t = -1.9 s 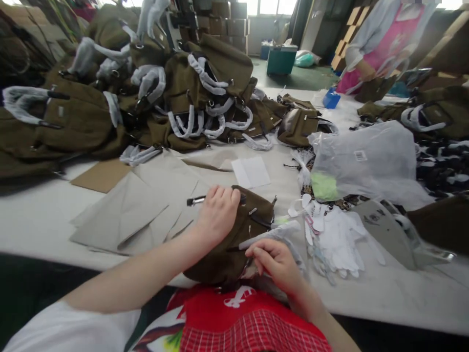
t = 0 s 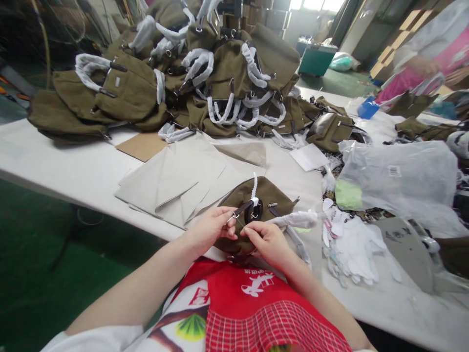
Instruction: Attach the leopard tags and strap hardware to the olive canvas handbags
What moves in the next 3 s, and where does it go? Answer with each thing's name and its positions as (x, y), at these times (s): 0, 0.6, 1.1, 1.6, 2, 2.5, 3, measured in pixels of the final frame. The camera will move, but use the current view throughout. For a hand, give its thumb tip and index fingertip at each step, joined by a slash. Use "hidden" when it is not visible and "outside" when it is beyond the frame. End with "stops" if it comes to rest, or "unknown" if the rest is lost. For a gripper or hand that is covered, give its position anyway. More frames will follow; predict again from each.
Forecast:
coiled black strap: (251, 209) (253, 213) (258, 219) (257, 218) (255, 218) stops
left hand: (238, 212)/(244, 213) (245, 218)/(248, 223) (264, 227)/(261, 230) (265, 234)/(266, 242) (267, 236)/(266, 244) (274, 239)/(270, 248) (271, 238)/(269, 247)
right hand: (247, 231)/(241, 238) (258, 236)/(253, 229) (272, 235)/(274, 240) (272, 244)/(274, 235) (274, 245)/(274, 230) (274, 240)/(277, 239) (271, 239)/(272, 243)

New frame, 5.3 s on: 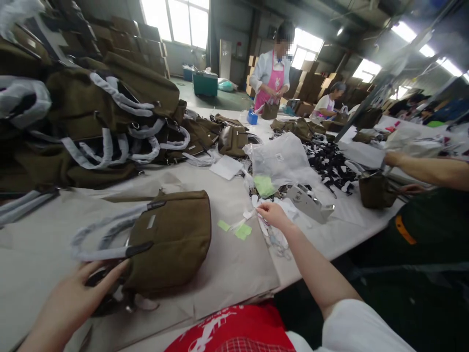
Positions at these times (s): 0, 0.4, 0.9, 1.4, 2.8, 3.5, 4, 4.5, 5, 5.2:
olive canvas handbag with wrapped handles: (167, 242) (171, 237) (166, 237) (166, 237) (166, 237) (166, 237) (169, 239) (177, 241) (223, 253) (226, 256)
coiled black strap: (106, 288) (105, 290) (104, 291) (66, 328) stops
leopard print tag with clasp: hidden hidden (266, 180) (240, 216) (190, 296) (203, 300) (212, 293) (224, 278) (221, 274) (222, 272)
left hand: (118, 263)/(113, 264) (129, 270)/(129, 266) (105, 274)/(108, 271) (211, 276)/(200, 236) (174, 281)/(174, 308) (180, 281)/(179, 290) (143, 224)/(148, 214) (145, 205)/(139, 209) (176, 247)/(175, 256) (195, 248)/(194, 256)
right hand: (258, 209)/(257, 212) (249, 193)/(252, 190) (267, 181)/(268, 187) (246, 217)/(237, 222) (186, 300)/(190, 299) (191, 277)/(192, 293) (202, 268)/(209, 284) (211, 256)/(217, 273) (198, 250)/(207, 269) (205, 251)/(214, 269)

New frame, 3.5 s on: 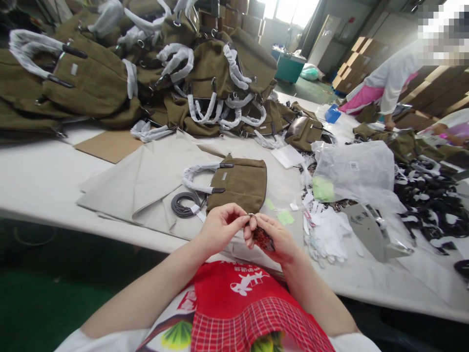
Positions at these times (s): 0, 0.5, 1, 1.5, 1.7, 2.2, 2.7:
olive canvas handbag with wrapped handles: (239, 184) (236, 189) (242, 193) (308, 208) (310, 212) (336, 204) (317, 203)
leopard print tag with clasp: (262, 238) (269, 238) (283, 233) (292, 225) (291, 225) (308, 237) (287, 234)
left hand: (251, 216)/(245, 222) (225, 170)/(228, 164) (230, 157)/(225, 159) (265, 189)/(262, 195) (279, 196)/(275, 202) (281, 210)/(278, 216) (275, 212)/(272, 214)
right hand: (257, 219)/(253, 230) (266, 218)/(267, 231) (278, 212)/(277, 227) (281, 199)/(281, 217) (283, 203)/(285, 220) (305, 211)/(301, 227) (293, 216)/(288, 222)

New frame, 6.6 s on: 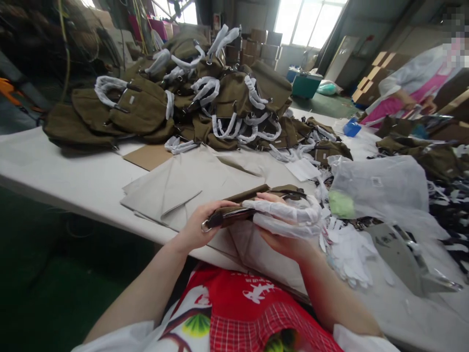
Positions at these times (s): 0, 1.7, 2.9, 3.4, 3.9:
olive canvas handbag with wrapped handles: (245, 208) (251, 223) (251, 222) (249, 226) (250, 228)
left hand: (227, 223)/(237, 208) (238, 209)/(240, 209) (225, 217)/(238, 202) (232, 216)/(242, 208) (232, 212)/(237, 206)
right hand: (258, 223)/(255, 202) (328, 223)/(311, 236) (238, 231)/(240, 240) (248, 226)/(245, 225) (248, 225)/(246, 222)

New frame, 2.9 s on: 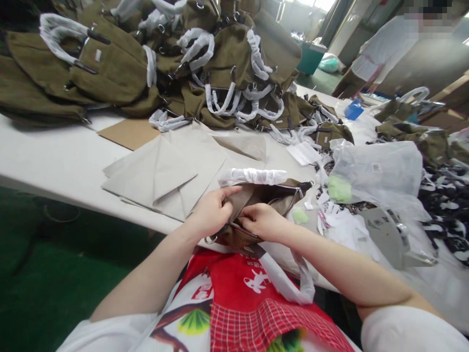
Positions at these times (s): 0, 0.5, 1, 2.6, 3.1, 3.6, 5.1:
olive canvas handbag with wrapped handles: (256, 210) (254, 214) (253, 217) (241, 206) (243, 206) (243, 205) (247, 210)
left hand: (228, 206)/(241, 189) (236, 205)/(246, 195) (235, 199)/(239, 193) (221, 189)/(222, 188) (222, 190)/(224, 183) (223, 189)/(224, 186) (225, 198)/(243, 189)
right hand: (242, 219)/(243, 228) (252, 214)/(249, 213) (252, 213)/(249, 210) unknown

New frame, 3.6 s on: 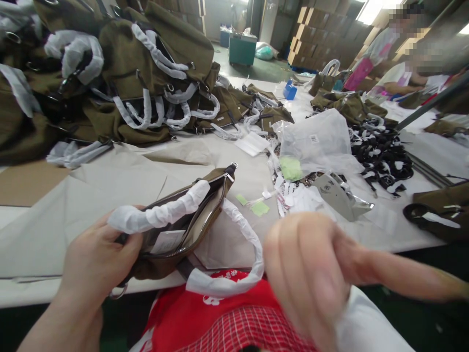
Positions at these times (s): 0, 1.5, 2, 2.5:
left hand: (139, 224)/(144, 218) (135, 238)/(159, 217) (138, 241)/(163, 223) (136, 242)/(162, 223)

